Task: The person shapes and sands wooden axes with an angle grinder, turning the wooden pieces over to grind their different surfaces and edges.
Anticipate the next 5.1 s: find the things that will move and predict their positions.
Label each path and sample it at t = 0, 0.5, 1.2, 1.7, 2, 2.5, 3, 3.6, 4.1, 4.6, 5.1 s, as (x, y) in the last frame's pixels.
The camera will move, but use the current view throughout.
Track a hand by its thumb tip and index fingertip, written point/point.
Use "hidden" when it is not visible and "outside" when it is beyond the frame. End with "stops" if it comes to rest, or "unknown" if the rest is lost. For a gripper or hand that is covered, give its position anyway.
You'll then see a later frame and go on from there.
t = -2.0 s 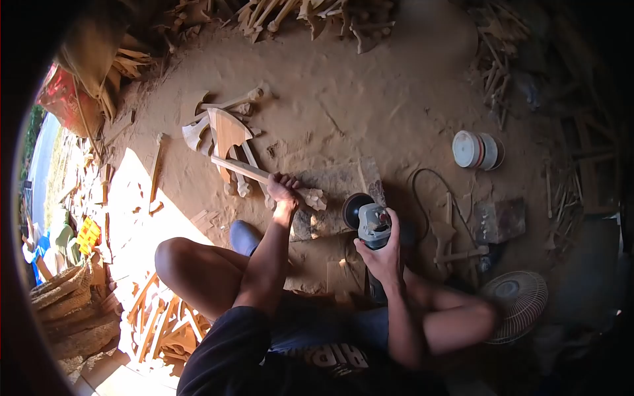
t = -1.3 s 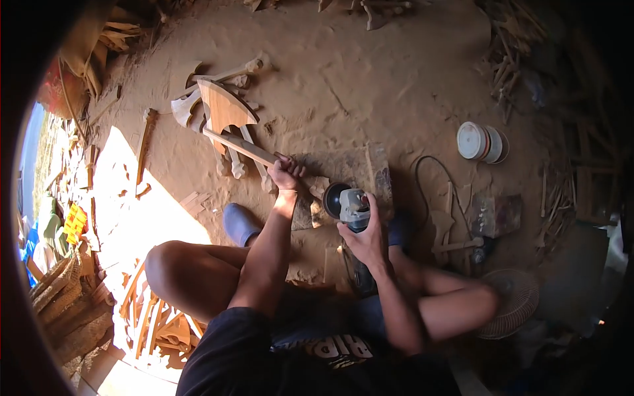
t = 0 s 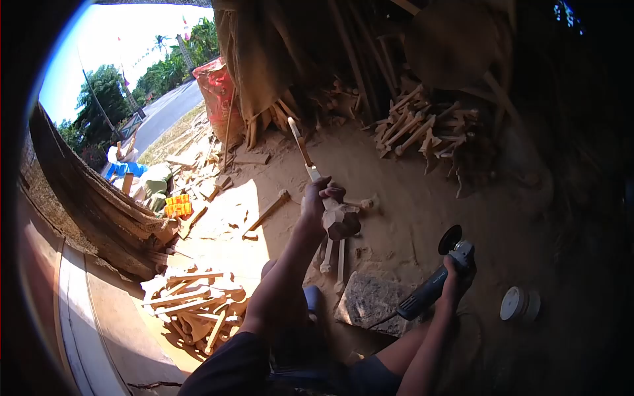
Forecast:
wooden axe: (316, 175) (323, 193) (318, 186) (338, 193) (330, 190) (317, 184) (332, 184) (335, 169) (331, 169) (331, 165) (326, 158)
angle grinder: (442, 277) (445, 280) (428, 276) (388, 233) (395, 256) (378, 254) (375, 250) (388, 250) (381, 252) stops
left hand: (328, 174)/(323, 184) (327, 183)/(327, 195) (329, 187)/(331, 195) (347, 196)/(345, 201) (340, 196)/(340, 201) (332, 187)/(334, 192) (346, 190)/(345, 194) (349, 180)/(350, 183) (348, 180)/(344, 182) (348, 177)/(347, 178) (344, 172)/(338, 171)
right hand: (450, 257)/(468, 251) (450, 262)/(469, 252) (417, 269)/(454, 257) (371, 234)/(414, 206) (384, 246)/(423, 226) (360, 264)/(398, 231) (358, 259)/(393, 229) (370, 257)/(407, 227) (363, 260)/(398, 230) (367, 260)/(399, 227) (364, 263)/(394, 232)

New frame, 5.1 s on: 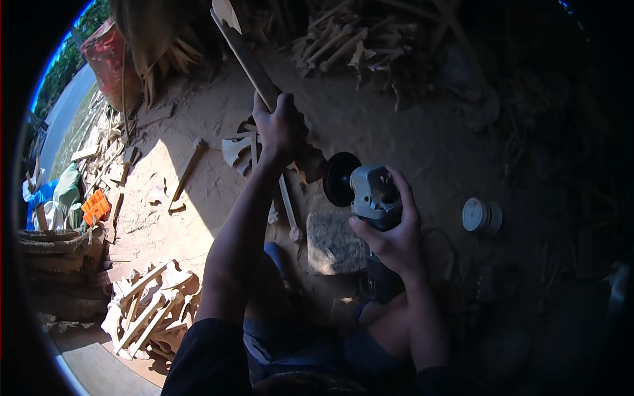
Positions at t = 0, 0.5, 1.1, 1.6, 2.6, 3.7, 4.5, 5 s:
wooden axe: (261, 79) (266, 82) (263, 82) (254, 82) (279, 204) (280, 204) (304, 203) (307, 206)
angle grinder: (376, 204) (372, 206) (376, 207) (386, 207) (367, 277) (363, 279) (356, 273) (355, 277)
left hand: (290, 94)/(281, 94) (293, 95)/(283, 94) (292, 95)/(283, 95) (287, 92)/(281, 91) (290, 201)/(292, 205) (301, 201)/(300, 212) (307, 193)/(306, 201) (308, 194)/(301, 196)
right hand: (358, 221)/(387, 169) (354, 222)/(381, 173) (357, 224)/(387, 172) (367, 222)/(399, 174) (354, 280)/(379, 259) (349, 281)/(374, 261) (343, 275)/(368, 255) (342, 282)/(367, 259)

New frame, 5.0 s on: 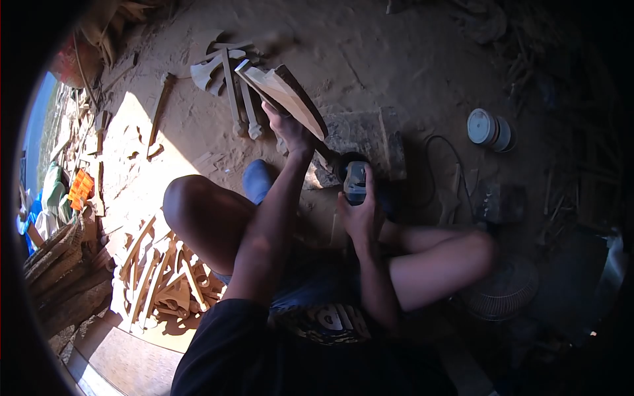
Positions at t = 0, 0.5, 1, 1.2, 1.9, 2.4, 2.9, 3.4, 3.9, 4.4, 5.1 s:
wooden axe: (288, 107) (291, 103) (287, 100) (285, 98) (260, 102) (256, 104) (251, 106) (253, 104) (259, 98) (256, 28) (198, 18)
angle grinder: (356, 188) (353, 190) (355, 188) (352, 188) (356, 185) (360, 182) (354, 181) (352, 181) (382, 182) (396, 187) (492, 183)
left hand: (289, 92)/(280, 97) (305, 97)/(279, 96) (292, 95)/(276, 94) (292, 94)/(276, 93) (265, 100)/(255, 107) (256, 104)/(253, 108) (267, 134)/(244, 106) (262, 100)/(251, 108) (246, 99)/(265, 98) (280, 17)/(274, 32) (211, 1)/(209, 13)
right hand: (341, 195)/(369, 166) (340, 199)/(365, 169) (342, 195)/(368, 164) (340, 197)/(364, 167) (342, 192)/(367, 162) (346, 188)/(373, 161) (342, 188)/(367, 160) (341, 188)/(363, 159) (365, 184)/(396, 163) (377, 186)/(417, 171) (501, 166)/(542, 151)

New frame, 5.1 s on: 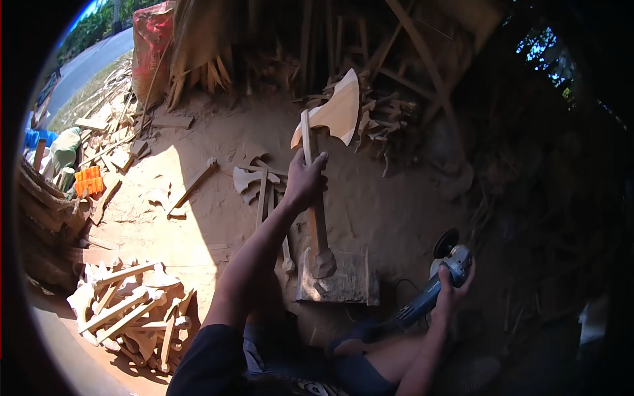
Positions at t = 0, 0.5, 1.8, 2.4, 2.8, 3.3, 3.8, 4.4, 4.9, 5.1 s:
wooden axe: (313, 158) (344, 180) (367, 266) stops
angle grinder: (441, 280) (455, 280) (420, 308) (375, 313) (378, 313) (372, 314) (387, 312) (410, 305) (384, 301) (398, 300)
left hand: (326, 155)/(318, 158) (338, 194)/(333, 183) (354, 271)/(363, 262) (352, 273)/(363, 263) (358, 274)/(364, 266) stops
right hand: (444, 268)/(470, 257) (475, 272)/(464, 262) (409, 308)/(433, 301) (365, 317)/(386, 306) (369, 317)/(390, 306) (363, 319)/(384, 307) (378, 315)/(399, 306) (401, 306)/(420, 299) (378, 309)/(394, 292) (391, 305)/(409, 291)

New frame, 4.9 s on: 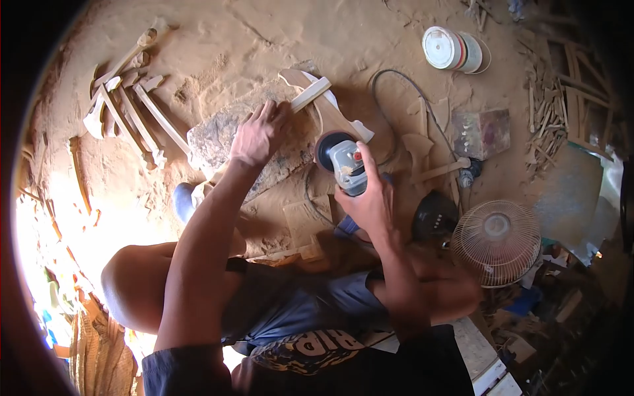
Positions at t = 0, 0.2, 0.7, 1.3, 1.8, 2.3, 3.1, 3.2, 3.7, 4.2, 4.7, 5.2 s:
wooden axe: (298, 104) (297, 104) (299, 103) (298, 104) (299, 103) (300, 103) (286, 127) (286, 125) stops
angle grinder: (348, 168) (377, 151) (344, 176) (341, 166) (366, 149) (400, 150) (374, 143) (352, 130) (319, 113) (348, 127) (321, 104) (354, 113)
left hand: (287, 124)/(287, 104) (285, 125)/(287, 105) (285, 127)/(288, 105) (286, 124)/(286, 105) (284, 124)/(284, 105) (286, 126)/(287, 102) (300, 161)/(270, 132) stops
right hand: (341, 186)/(362, 142) (366, 164)/(395, 126) (337, 193)/(359, 151) (338, 185)/(354, 140) (356, 164)/(383, 125) (385, 158)/(422, 133) (350, 143)/(391, 102) (328, 134)/(365, 91) (301, 119)/(333, 75) (329, 132)/(363, 98) (304, 110)/(334, 67) (338, 115)/(371, 81)

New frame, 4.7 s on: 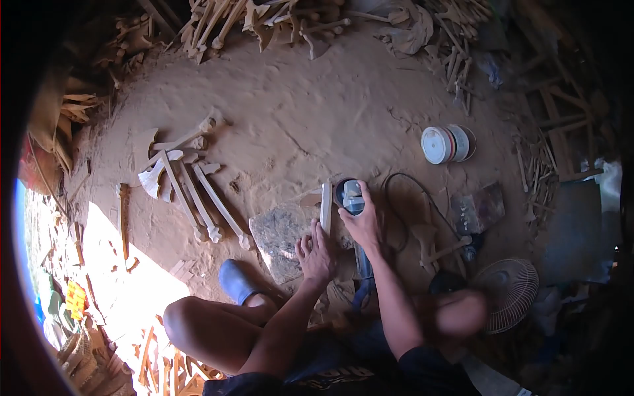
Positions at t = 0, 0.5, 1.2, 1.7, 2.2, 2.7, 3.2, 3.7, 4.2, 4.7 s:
wooden axe: (326, 219) (326, 218) (296, 212) (288, 235) stops
angle grinder: (354, 207) (375, 212) (419, 259) (382, 259) (369, 244) (370, 243) (356, 244) (344, 246) (349, 248) (354, 248)
left hand: (331, 249)/(316, 225) (333, 251)/(316, 225) (304, 225)/(297, 211) (293, 243)/(286, 243) stops
right hand: (343, 211)/(361, 181) (364, 214)/(385, 188) (407, 259)/(435, 233) (369, 259)/(392, 230) (357, 248)/(374, 215) (360, 246)/(374, 212) (343, 248)/(361, 214) (328, 250)/(345, 214) (335, 253)/(353, 220) (341, 253)/(359, 222)

